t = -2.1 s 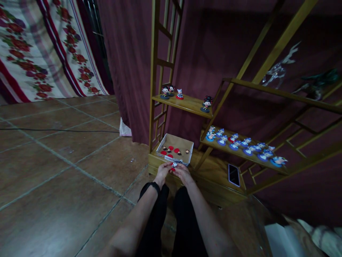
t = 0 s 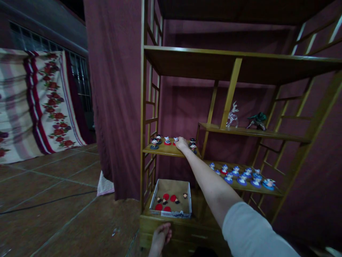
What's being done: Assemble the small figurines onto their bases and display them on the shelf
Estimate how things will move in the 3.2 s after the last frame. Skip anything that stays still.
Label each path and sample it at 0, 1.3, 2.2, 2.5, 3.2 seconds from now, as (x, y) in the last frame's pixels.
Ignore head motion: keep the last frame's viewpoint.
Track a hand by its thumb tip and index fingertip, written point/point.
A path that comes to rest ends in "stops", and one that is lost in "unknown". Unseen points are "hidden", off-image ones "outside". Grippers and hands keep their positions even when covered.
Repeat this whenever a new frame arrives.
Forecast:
right hand: (177, 143)/(176, 141) (167, 143)/(168, 140) (165, 143)/(167, 141) (170, 139)/(170, 136) (174, 145)/(176, 142)

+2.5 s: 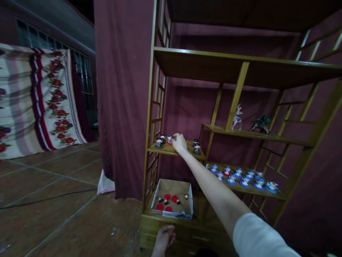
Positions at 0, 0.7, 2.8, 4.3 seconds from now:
left hand: (174, 227)/(173, 228) (175, 227)/(174, 228) (169, 215)/(167, 213) (169, 190)/(170, 188)
right hand: (175, 139)/(175, 136) (178, 145)/(179, 142) unknown

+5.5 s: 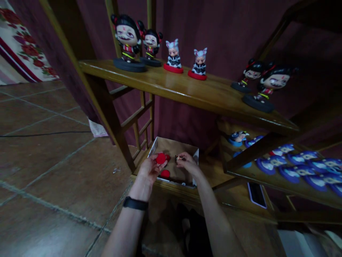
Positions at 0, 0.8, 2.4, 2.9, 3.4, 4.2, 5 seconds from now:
round red base: (161, 158) (171, 158) hidden (174, 163) (171, 163) (170, 162) (169, 166)
small black-haired figurine: (178, 158) (181, 158) (182, 162) (180, 160) (176, 162) (173, 165) (172, 166)
left hand: (159, 156)/(161, 153) (168, 164)/(166, 158) (182, 177)/(185, 177) (175, 164)/(174, 162) (174, 162)/(173, 162) (174, 161)/(172, 162) (173, 163)/(169, 164)
right hand: (178, 160)/(178, 156) (184, 157)/(185, 154) (187, 160)/(189, 157) (183, 160)/(186, 155) (178, 162)/(180, 157) (177, 164)/(178, 159) (176, 165)/(175, 160)

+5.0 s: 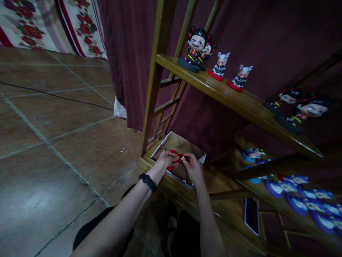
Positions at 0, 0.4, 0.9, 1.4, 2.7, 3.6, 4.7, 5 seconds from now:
round red base: (180, 158) (181, 157) (182, 156) (181, 157) (180, 155) (188, 151) (186, 157) (186, 157)
small black-haired figurine: (185, 158) (187, 157) (187, 156) (183, 151) (182, 150) (185, 156) (188, 153) (189, 152)
left hand: (182, 157)/(178, 158) (184, 157)/(182, 157) (185, 157)/(182, 158) (181, 156)/(182, 153) (180, 156)/(179, 153) (184, 155)/(184, 147) (186, 154)/(186, 150) (186, 155)/(186, 152)
right hand: (184, 160)/(184, 156) (186, 159)/(187, 155) (186, 158)/(187, 153) (186, 157)/(187, 153) (186, 156)/(185, 152) (191, 157)/(191, 148) (189, 157)/(190, 152) (191, 157)/(191, 154)

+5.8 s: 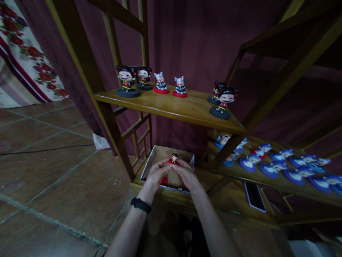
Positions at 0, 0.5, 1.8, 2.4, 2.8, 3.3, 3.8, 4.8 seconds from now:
round red base: (173, 162) (171, 163) (165, 162) (169, 161) (171, 161) (172, 160) (171, 162) (170, 162)
small black-haired figurine: (175, 157) (172, 157) (167, 156) (171, 156) (173, 156) (174, 156) (173, 157) (172, 159)
left hand: (172, 166)/(170, 160) (169, 164)/(169, 159) (161, 160)/(166, 162) (169, 164)/(168, 156) stops

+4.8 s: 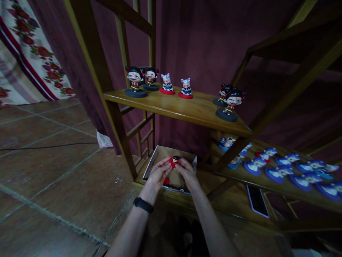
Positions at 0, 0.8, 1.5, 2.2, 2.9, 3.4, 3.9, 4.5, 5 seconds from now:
right hand: (177, 165)/(175, 158) (179, 163)/(177, 159) (176, 164)/(174, 162) (177, 165)/(177, 155) (181, 167)/(178, 155) (176, 164)/(174, 156) (175, 165)/(173, 160) (177, 163)/(175, 160) (180, 159)/(175, 161)

